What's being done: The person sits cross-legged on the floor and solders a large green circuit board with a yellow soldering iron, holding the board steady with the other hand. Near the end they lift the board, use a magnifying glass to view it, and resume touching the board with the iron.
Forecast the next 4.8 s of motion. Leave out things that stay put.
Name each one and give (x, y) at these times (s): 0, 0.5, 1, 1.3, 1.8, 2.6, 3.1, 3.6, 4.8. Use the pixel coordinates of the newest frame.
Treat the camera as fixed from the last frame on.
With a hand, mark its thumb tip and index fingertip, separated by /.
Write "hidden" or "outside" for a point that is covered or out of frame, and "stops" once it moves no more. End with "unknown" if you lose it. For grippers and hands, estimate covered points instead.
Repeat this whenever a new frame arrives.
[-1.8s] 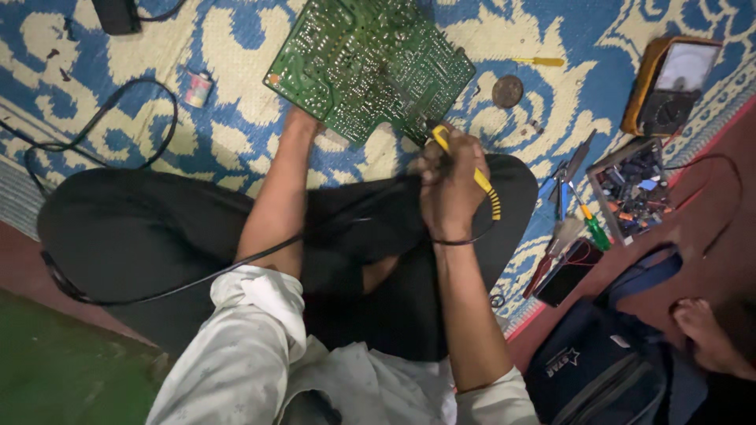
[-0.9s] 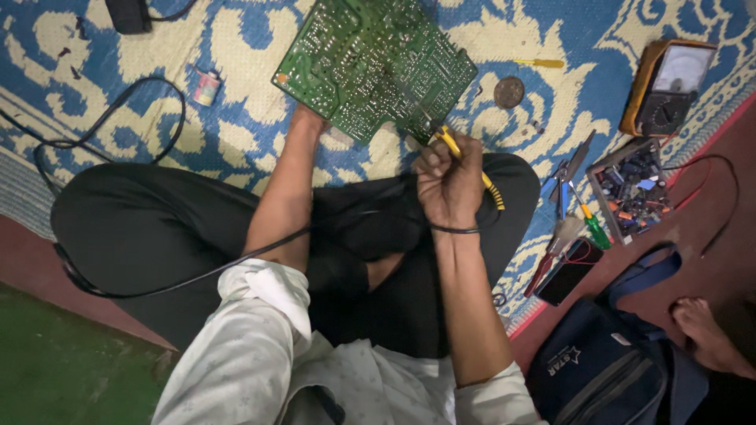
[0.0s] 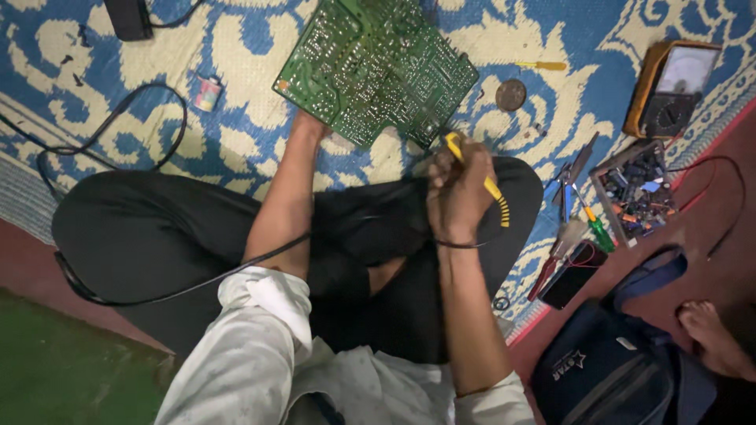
yellow soldering iron: (455, 144) (447, 140) (439, 144) (432, 146) (428, 147) (442, 141) (442, 139) (449, 134) (441, 137)
right hand: (474, 143)/(462, 140) (464, 137)/(455, 139) (449, 143)/(443, 137) (439, 146)/(437, 134) (428, 150)/(428, 132) (440, 140)/(438, 124) (442, 138)/(439, 122) (448, 129)/(445, 116) (444, 132)/(446, 122)

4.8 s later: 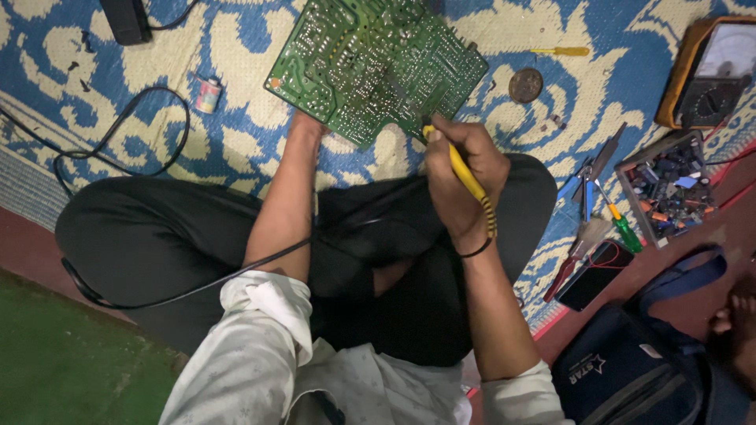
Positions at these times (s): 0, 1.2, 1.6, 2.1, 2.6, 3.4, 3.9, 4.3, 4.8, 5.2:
right hand: (438, 133)/(440, 122) (432, 139)/(436, 126) (439, 136)/(443, 126) (440, 137)/(443, 128) (438, 138)/(440, 131) (432, 141)/(436, 133) (433, 141)/(440, 132) (431, 141)/(436, 132) (430, 141)/(433, 135) (425, 142)/(429, 132)

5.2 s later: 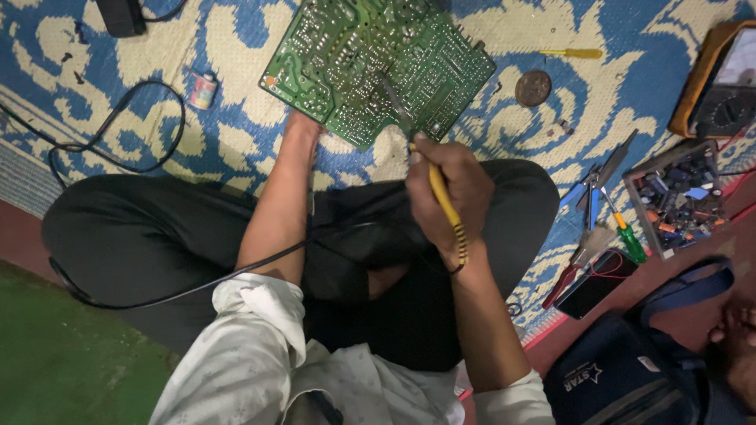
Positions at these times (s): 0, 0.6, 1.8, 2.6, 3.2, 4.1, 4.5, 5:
yellow soldering iron: (422, 153) (389, 160) (575, 163) (487, 159) (430, 153) (428, 154) (423, 151) (416, 156)
large green circuit board: (377, 66) (375, 64) (361, 73) (374, 71) stops
right hand: (417, 153)/(421, 143) (377, 149)/(381, 141) (587, 161)/(582, 166) (501, 164)/(504, 157) (430, 155)/(434, 144) (426, 157)/(433, 150) (425, 153)/(430, 143) (423, 170)/(429, 156)

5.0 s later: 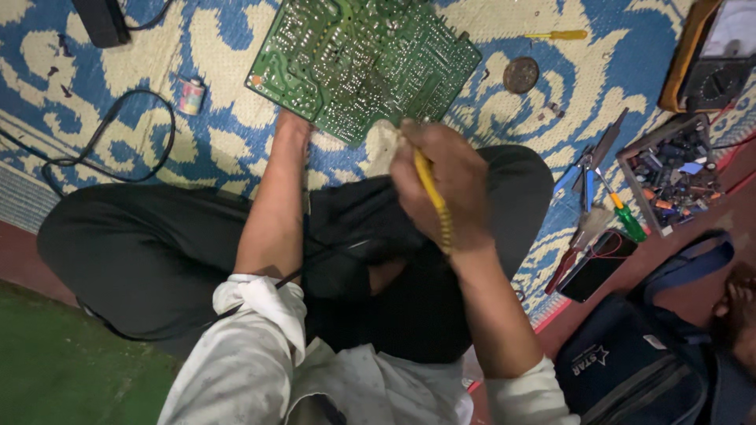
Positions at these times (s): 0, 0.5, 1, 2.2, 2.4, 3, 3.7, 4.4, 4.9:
yellow soldering iron: (410, 142) (609, 133) (424, 141) (431, 142) (428, 142) (425, 142) (412, 141) (520, 162) (505, 133)
right hand: (417, 155)/(422, 140) (606, 119)/(602, 114) (429, 145)/(432, 136) (438, 143)/(437, 136) (434, 144)/(433, 136) (429, 143)/(429, 136) (415, 139)/(417, 128) (529, 172)/(520, 178) (523, 140)/(527, 136)

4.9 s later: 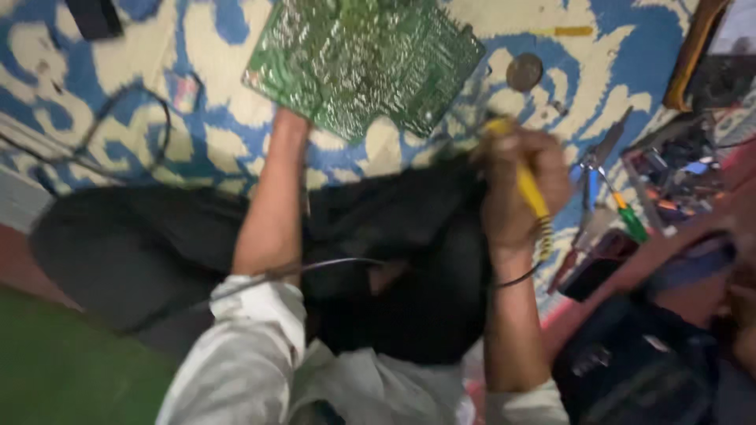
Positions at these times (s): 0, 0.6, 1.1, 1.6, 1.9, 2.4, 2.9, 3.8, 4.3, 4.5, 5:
yellow soldering iron: (503, 137) (422, 148) (420, 148) (416, 148) (413, 149) (453, 156) (534, 134) (422, 143) (415, 144) (416, 145) (576, 112)
right hand: (521, 145)/(525, 140) (422, 153)/(425, 142) (418, 151)/(422, 142) (414, 151)/(419, 143) (409, 157)/(412, 143) (459, 167)/(466, 155) (538, 140)/(539, 138) (423, 147)/(426, 135) (413, 149)/(418, 137) (416, 149)/(419, 140) (580, 137)/(594, 123)

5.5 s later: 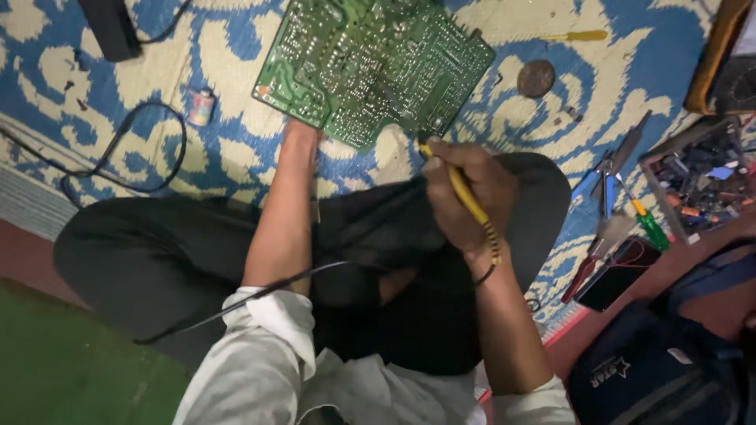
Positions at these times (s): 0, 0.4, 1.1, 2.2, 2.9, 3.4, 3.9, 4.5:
yellow soldering iron: (433, 155) (430, 153) (437, 155) (429, 153) (419, 156) (403, 165) (366, 208) (445, 153)
right hand: (436, 158)/(439, 145) (430, 155)/(433, 144) (437, 158)/(439, 148) (427, 155)/(432, 146) (411, 171)/(411, 155) (396, 186)/(390, 167) (371, 227)/(368, 201) (450, 160)/(452, 144)

